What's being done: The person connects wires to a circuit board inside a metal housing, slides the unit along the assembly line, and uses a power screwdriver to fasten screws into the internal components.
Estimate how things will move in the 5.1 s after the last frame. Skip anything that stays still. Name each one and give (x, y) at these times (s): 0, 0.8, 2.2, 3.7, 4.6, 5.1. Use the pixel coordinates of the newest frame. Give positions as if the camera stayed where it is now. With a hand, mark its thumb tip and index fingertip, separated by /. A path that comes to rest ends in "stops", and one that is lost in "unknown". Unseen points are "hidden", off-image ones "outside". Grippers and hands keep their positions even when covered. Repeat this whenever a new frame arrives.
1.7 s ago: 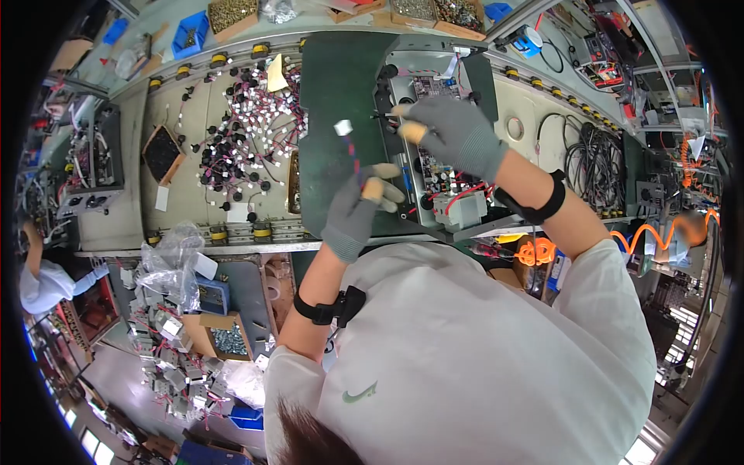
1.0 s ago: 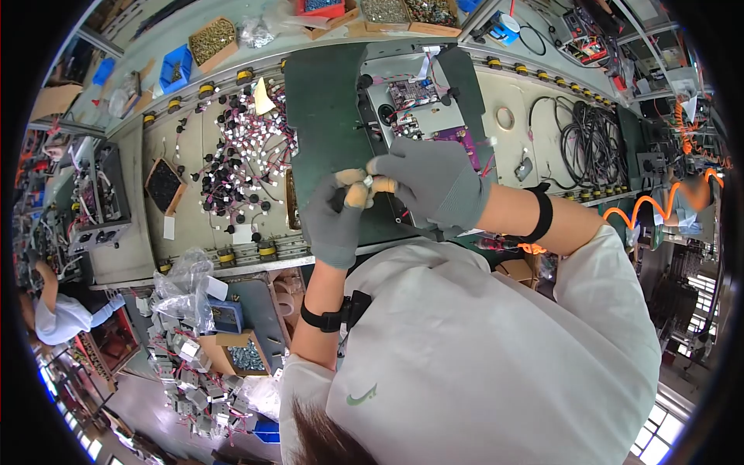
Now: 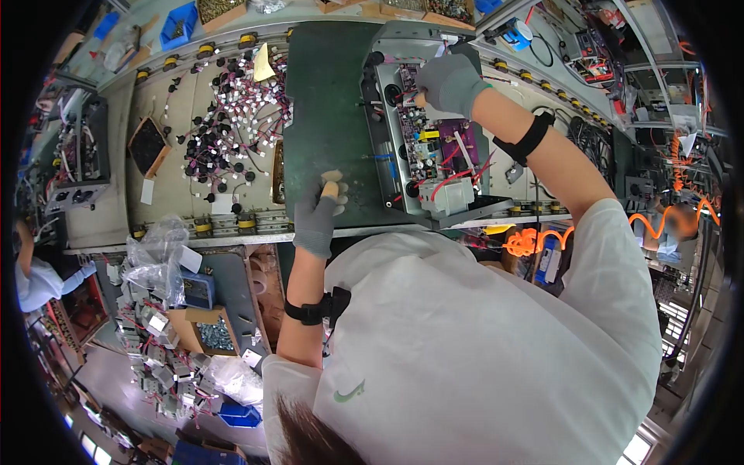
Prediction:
red and blue wire with white connector: (412, 95) (410, 90) (423, 109) stops
left hand: (331, 186)/(336, 175) (351, 177)/(356, 167) (460, 223)/(458, 209) stops
right hand: (429, 93)/(428, 90) (428, 89)/(429, 78) (475, 165)/(471, 158) (478, 163)/(473, 150) (476, 159)/(475, 153) (475, 162)/(469, 159)

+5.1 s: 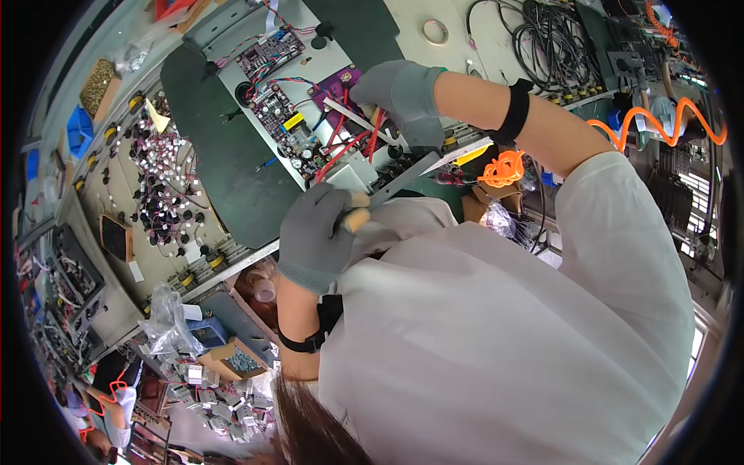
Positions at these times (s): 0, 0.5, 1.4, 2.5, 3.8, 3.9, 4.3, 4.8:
gray metal housing with circuit boards: (314, 109) (314, 109) (314, 109) (317, 100) (312, 92) (307, 94) (299, 93) (300, 88)
left hand: (364, 215)/(357, 200) (354, 195)/(350, 178) (371, 114)/(360, 106) (235, 124)/(236, 126) (276, 79)/(292, 83) (257, 99)/(268, 101) (309, 106)/(300, 92) (308, 96)/(299, 93)
right hand: (386, 110)/(376, 110) (385, 113)/(373, 106) (435, 129)/(405, 141) (447, 159)/(438, 139) (432, 147)/(437, 125) (428, 133)/(436, 111) (390, 95)/(407, 71) (392, 97)/(409, 74)

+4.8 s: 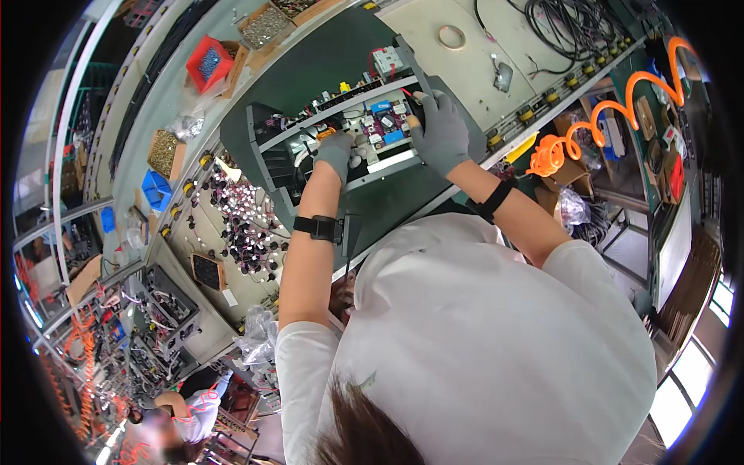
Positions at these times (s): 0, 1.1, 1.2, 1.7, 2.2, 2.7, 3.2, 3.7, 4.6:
left hand: (350, 134)/(343, 132) (339, 141)/(337, 134) (337, 137)/(335, 136) (339, 145)/(336, 129) (350, 130)/(342, 118) (352, 129)/(338, 116) (359, 124)/(332, 111) (354, 129)/(341, 107) (351, 130)/(336, 115)

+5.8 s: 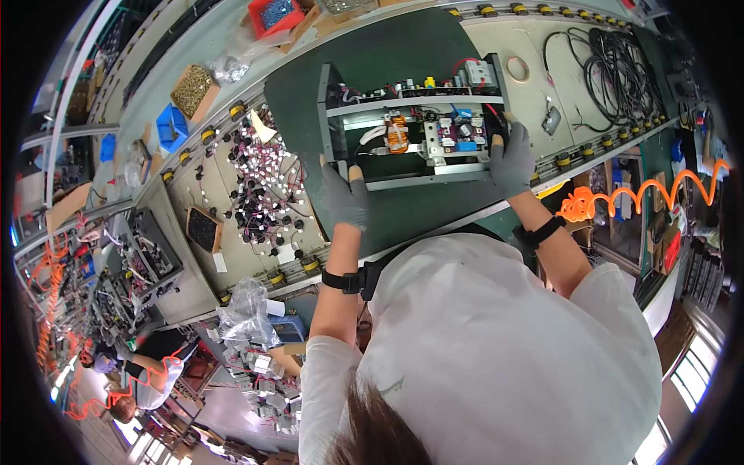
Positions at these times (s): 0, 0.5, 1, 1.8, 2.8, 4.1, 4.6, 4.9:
gray metal housing with circuit boards: (413, 128) (450, 120) (518, 97) (520, 101) (480, 100) (454, 107) stops
dark green work pallet: (389, 128) (424, 123) (480, 104) (477, 108) (429, 115) stops
red pneumatic screwdriver with orange hose: hidden hidden hidden (532, 208) hidden (534, 208) (618, 187) (625, 173)
left hand: (355, 169)/(321, 156) (411, 164)/(355, 143) (345, 197)/(341, 194) (395, 175)/(395, 170) (334, 194)/(333, 190) (415, 188)/(407, 171) (521, 198)/(508, 177) (526, 177)/(523, 176)
right hand: (500, 137)/(510, 115) (532, 128)/(541, 115) (578, 122)/(591, 119) (586, 123)/(595, 123) (558, 131)/(566, 125) (533, 214)/(541, 207) (654, 182)/(644, 158) (666, 180)/(657, 161)

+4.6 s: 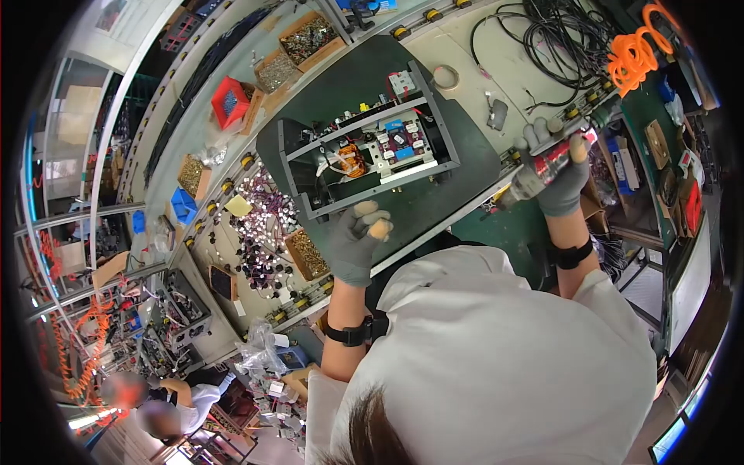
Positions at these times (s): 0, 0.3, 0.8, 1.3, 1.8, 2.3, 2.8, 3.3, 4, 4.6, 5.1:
red pneumatic screwdriver with orange hose: (544, 166) (493, 154) (438, 154) (444, 156) (472, 145) (470, 138) (460, 128) (418, 111) (388, 101) (370, 98) (364, 92)
left hand: (382, 223)/(373, 207) (366, 206)/(377, 204) (350, 209)/(370, 208) (352, 199)/(372, 199) (342, 174)/(339, 178) (344, 156)/(338, 155) (360, 160)/(356, 145) (362, 157)/(356, 145) (358, 150)/(360, 144) (356, 150)/(360, 143) (353, 148)/(356, 134)
right hand: (568, 142)/(548, 118) (508, 141)/(479, 123) (440, 128)/(412, 117) (441, 137)/(419, 125) (462, 123)/(447, 114) (456, 113)/(445, 108) (441, 98)/(430, 92) (377, 94)/(369, 85) (335, 111)/(335, 98) (321, 122)/(319, 108) (318, 119)/(316, 110)

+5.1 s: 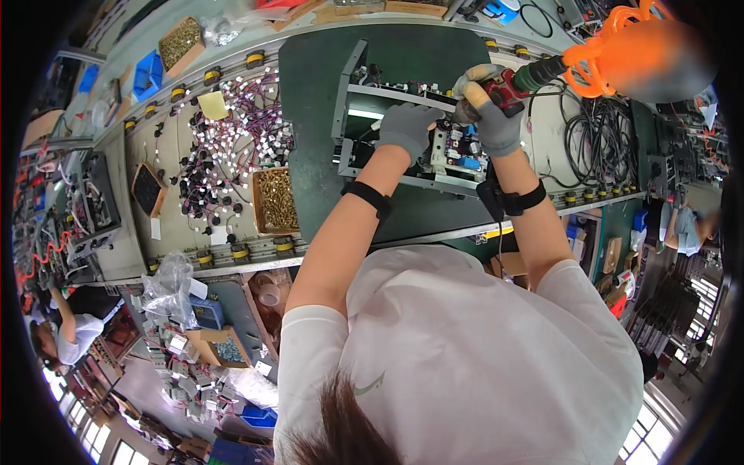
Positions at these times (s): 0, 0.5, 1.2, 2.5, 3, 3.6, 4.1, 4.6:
red pneumatic screwdriver with orange hose: (498, 94) (497, 89) (523, 195) (428, 214) (443, 217) (425, 226) (440, 213) (430, 230)
left hand: (425, 125)/(437, 115) (425, 125)/(435, 115) (391, 156)/(395, 138) (271, 252)/(266, 242) (272, 241)/(259, 228) (268, 232)/(262, 229) (276, 232)/(266, 224) (256, 220)/(250, 212)
right hand: (470, 90)/(472, 79) (468, 84)/(473, 75) (501, 193)/(504, 175) (402, 227)/(407, 202) (414, 218)/(427, 197) (402, 228)/(417, 207) (417, 221)/(434, 197) (404, 234)/(414, 215)

